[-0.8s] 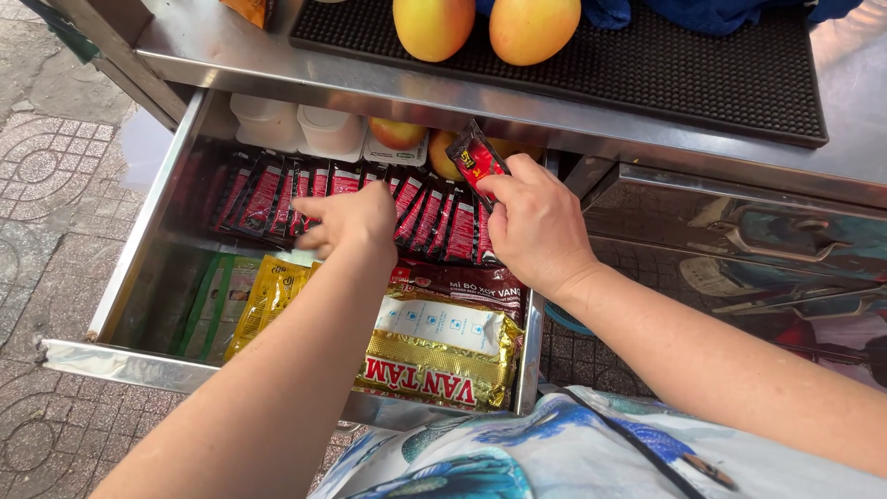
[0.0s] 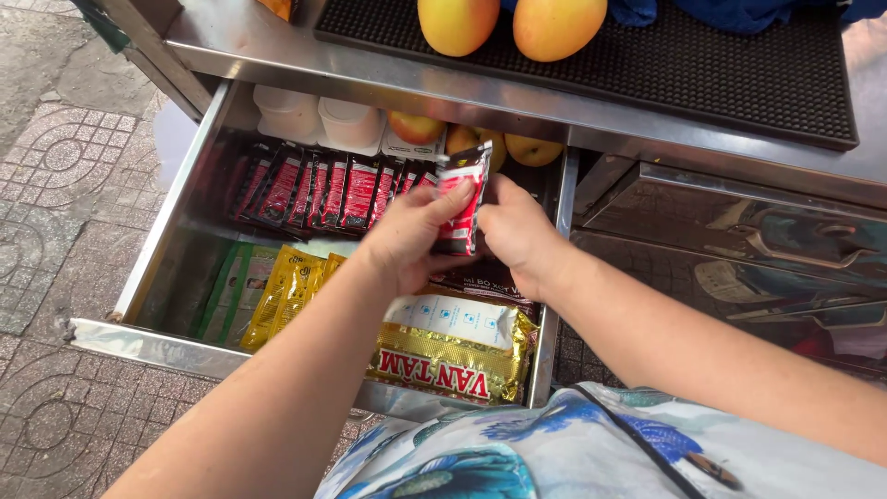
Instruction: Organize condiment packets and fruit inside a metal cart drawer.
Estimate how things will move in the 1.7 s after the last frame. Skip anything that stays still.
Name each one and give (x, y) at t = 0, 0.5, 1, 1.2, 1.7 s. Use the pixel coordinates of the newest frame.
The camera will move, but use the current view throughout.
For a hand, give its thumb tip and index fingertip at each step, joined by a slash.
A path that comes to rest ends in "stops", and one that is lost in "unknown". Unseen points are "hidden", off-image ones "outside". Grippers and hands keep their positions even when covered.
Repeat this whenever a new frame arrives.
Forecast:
small bunch of red and black sachets: (462, 198) (344, 179) (365, 180) (374, 179) (376, 189)
left hand: (463, 183)/(465, 189) (339, 188)/(322, 169) (359, 195)/(330, 152) (366, 200)/(360, 176) (397, 215)/(377, 212)
right hand: (463, 209)/(452, 185) (459, 233)/(456, 206) (461, 225)/(453, 201) (466, 216)/(457, 196) (474, 221)/(463, 207)

